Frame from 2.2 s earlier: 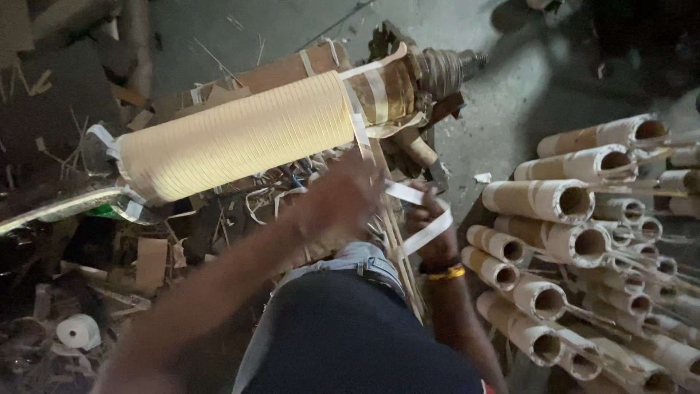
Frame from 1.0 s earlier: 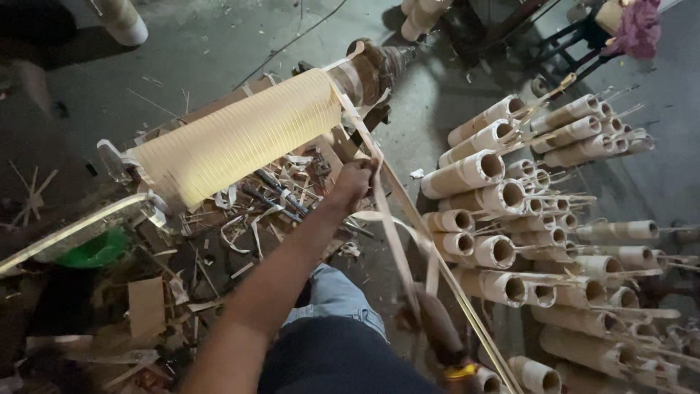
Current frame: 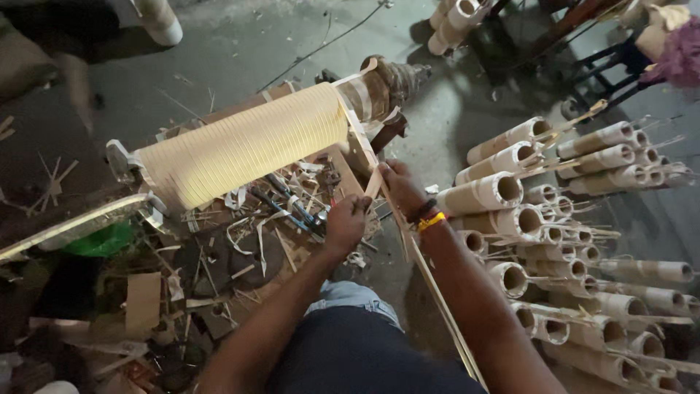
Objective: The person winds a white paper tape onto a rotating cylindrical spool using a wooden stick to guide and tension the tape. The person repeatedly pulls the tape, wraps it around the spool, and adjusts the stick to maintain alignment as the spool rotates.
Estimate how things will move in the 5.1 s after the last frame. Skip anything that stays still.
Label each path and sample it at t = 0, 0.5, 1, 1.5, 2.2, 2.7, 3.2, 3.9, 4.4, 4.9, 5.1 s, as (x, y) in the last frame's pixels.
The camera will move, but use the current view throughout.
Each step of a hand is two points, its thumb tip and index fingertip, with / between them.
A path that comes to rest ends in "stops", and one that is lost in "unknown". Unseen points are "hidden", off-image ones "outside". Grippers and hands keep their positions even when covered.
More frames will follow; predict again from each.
white paper tape: (373, 186) (375, 186) (381, 177) (383, 185) (391, 209) (377, 222) (393, 209) (397, 208) (404, 216) (431, 211) (451, 220)
long thin wooden stick: (401, 224) (396, 202) (399, 187) (405, 187) (406, 206) (411, 204) (416, 199) (416, 202) (416, 213) stops
left hand: (368, 197)/(363, 208) (371, 196)/(365, 210) (394, 178)/(399, 179) (390, 197)/(397, 194) (384, 199)/(386, 193) (389, 196)/(390, 198) (393, 198)/(393, 201) (398, 220)/(392, 227) (406, 232)/(401, 242) (467, 243)/(458, 241) (488, 257)/(479, 247)
right hand: (380, 164)/(374, 175) (379, 160)/(373, 173) (388, 178)/(383, 178) (397, 180)/(401, 177) (391, 224)/(394, 223) (370, 265)/(372, 263) (402, 190)/(393, 190) (402, 194)/(400, 197) (403, 202)/(397, 203) (407, 217)/(400, 214) (408, 207)/(400, 207)

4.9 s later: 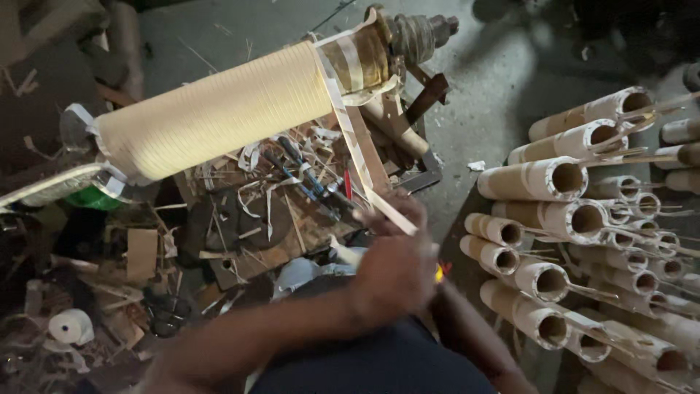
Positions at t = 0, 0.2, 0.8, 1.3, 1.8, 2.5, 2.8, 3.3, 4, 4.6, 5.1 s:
white paper tape: (392, 213) (421, 229) (422, 258) (360, 239) (342, 269) (344, 225) (340, 232) (331, 238) (351, 239) (366, 237) (366, 237)
long thin wooden stick: (372, 202) (374, 208) (369, 208) (373, 224) (365, 239) (360, 240) (366, 245) (360, 255) (386, 256) (393, 249) (392, 241)
left hand: (433, 267)/(423, 262) (461, 293)/(453, 275) (355, 180)/(366, 181) (364, 210)/(365, 215) (350, 219)/(347, 220) (341, 231)/(336, 234) (336, 238)/(334, 240) (323, 249)/(322, 252) (346, 249)/(338, 254) (362, 248)/(357, 254) (360, 248)/(356, 252)
right hand: (375, 212)/(369, 207) (380, 199)/(371, 198) (369, 204)/(366, 211) (359, 245)/(346, 257) (440, 239)/(446, 223) (354, 217)/(350, 220) (361, 219)/(356, 218) (356, 233)/(352, 239) (389, 258)/(380, 262) (394, 229)/(386, 229) (395, 226)/(387, 224)

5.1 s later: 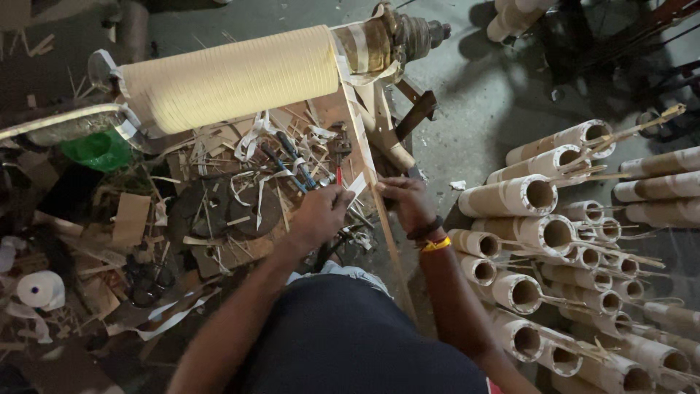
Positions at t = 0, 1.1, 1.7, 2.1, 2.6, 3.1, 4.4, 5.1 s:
white paper tape: (357, 186) (363, 190) (394, 186) (413, 183) (444, 224) (369, 215) (382, 195) (386, 204)
long thin wooden stick: (378, 200) (384, 205) (386, 199) (391, 190) (393, 200) (389, 211) (392, 207) (397, 207)
left hand: (352, 194)/(347, 201) (356, 201)/(349, 212) (416, 210)/(403, 219) (451, 230)/(441, 224) (381, 178)/(373, 175) (380, 193)/(378, 193) (379, 198)/(372, 205) (379, 224)/(375, 230)
right hand: (382, 186)/(375, 186) (382, 183)/(375, 190) (387, 184)/(377, 179) (402, 184)/(387, 179) (396, 180)/(380, 185) (365, 219)/(353, 228) (389, 179)/(386, 187) (402, 202)/(401, 201)

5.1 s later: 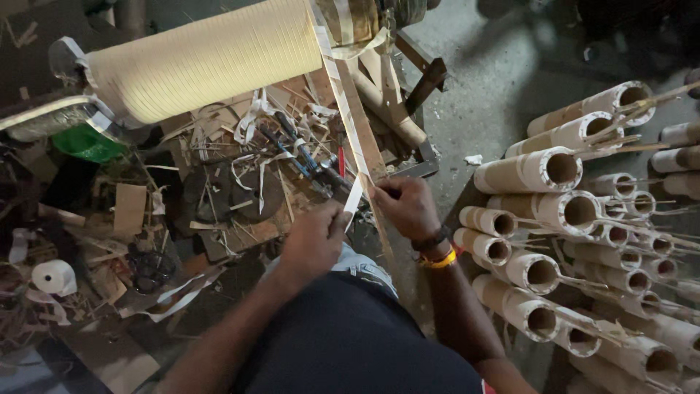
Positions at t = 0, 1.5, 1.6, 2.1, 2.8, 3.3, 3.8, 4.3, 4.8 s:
white paper tape: (354, 196) (376, 190) (376, 189) (381, 192) (429, 209) (431, 212) (427, 207) (403, 211) (323, 223)
long thin wooden stick: (370, 197) (373, 195) (374, 196) (374, 199) (376, 200) (377, 201) (377, 203) (374, 214) (359, 215)
left hand: (346, 218)/(344, 223) (400, 225)/(393, 228) (403, 226)/(395, 228) (413, 233)/(411, 216) (366, 176)/(382, 165) (367, 183)/(378, 181) (368, 177)/(373, 173) (364, 176)/(366, 172) (357, 195)/(353, 194)
right hand: (374, 192)/(375, 190) (393, 202)/(376, 186) (391, 212)/(376, 186) (378, 204)/(381, 196) (395, 190)/(380, 199) (389, 200)/(384, 196) (405, 192)/(391, 199) (408, 214)/(403, 199) (317, 252)/(311, 216)

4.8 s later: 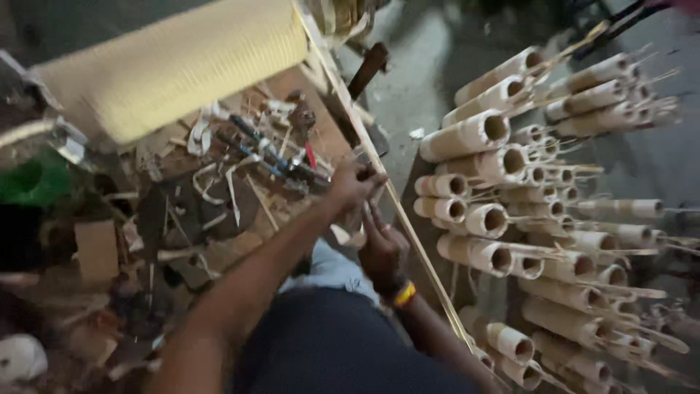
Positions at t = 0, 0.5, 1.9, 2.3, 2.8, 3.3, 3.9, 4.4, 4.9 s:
white paper tape: (366, 208) (375, 180) (384, 187) (390, 180) (397, 185) (420, 180) (395, 222) (385, 209) (387, 210)
long thin wooden stick: (392, 195) (383, 181) (403, 177) (404, 181) (415, 185) (414, 186) (415, 196) (426, 188) (430, 191)
left hand: (388, 176)/(379, 176) (376, 186)/(372, 185) (380, 201)/(378, 205) (406, 180)/(405, 185) (393, 154)/(395, 153) (396, 162)/(400, 148) (407, 197)/(397, 198) (373, 224)/(368, 229) (375, 228)/(372, 234)
right hand: (375, 235)/(365, 203) (381, 166)/(384, 166) (397, 159)/(400, 175) (401, 173)/(395, 178) (403, 175)/(407, 181) (425, 189)/(431, 192) (364, 299)/(364, 294) (428, 173)/(416, 178) (433, 186)/(421, 194)

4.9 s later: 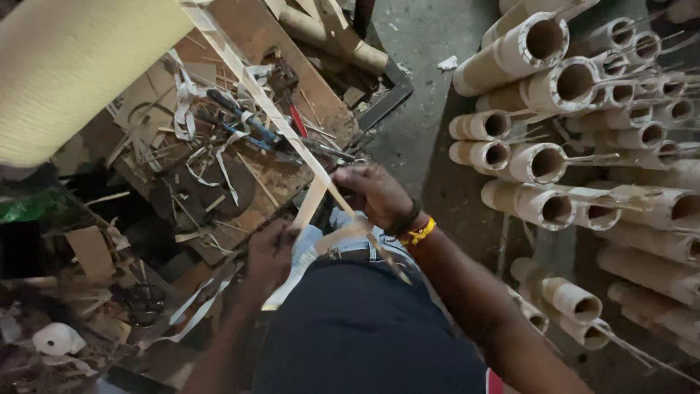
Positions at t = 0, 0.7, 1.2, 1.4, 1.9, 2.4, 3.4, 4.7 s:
white paper tape: (311, 204) (300, 215) (308, 243) (340, 200) (342, 179) (343, 172) (344, 169) (342, 179)
long thin wooden stick: (330, 186) (342, 186) (333, 171) (333, 171) (320, 157) (323, 173) (325, 166) (322, 180)
left hand: (292, 228)/(295, 234) (288, 239)/(289, 245) (319, 220)/(317, 223) (357, 178)/(358, 174) (301, 151)/(302, 136) (298, 175)/(324, 163) (326, 148)/(319, 158) (332, 175)/(313, 165)
right hand: (345, 176)/(333, 186) (339, 173)/(332, 189) (342, 170)/(326, 167) (341, 171)/(331, 175) (349, 180)/(353, 180) (355, 174)/(358, 172) (359, 171)/(356, 174) (353, 179)/(359, 178)

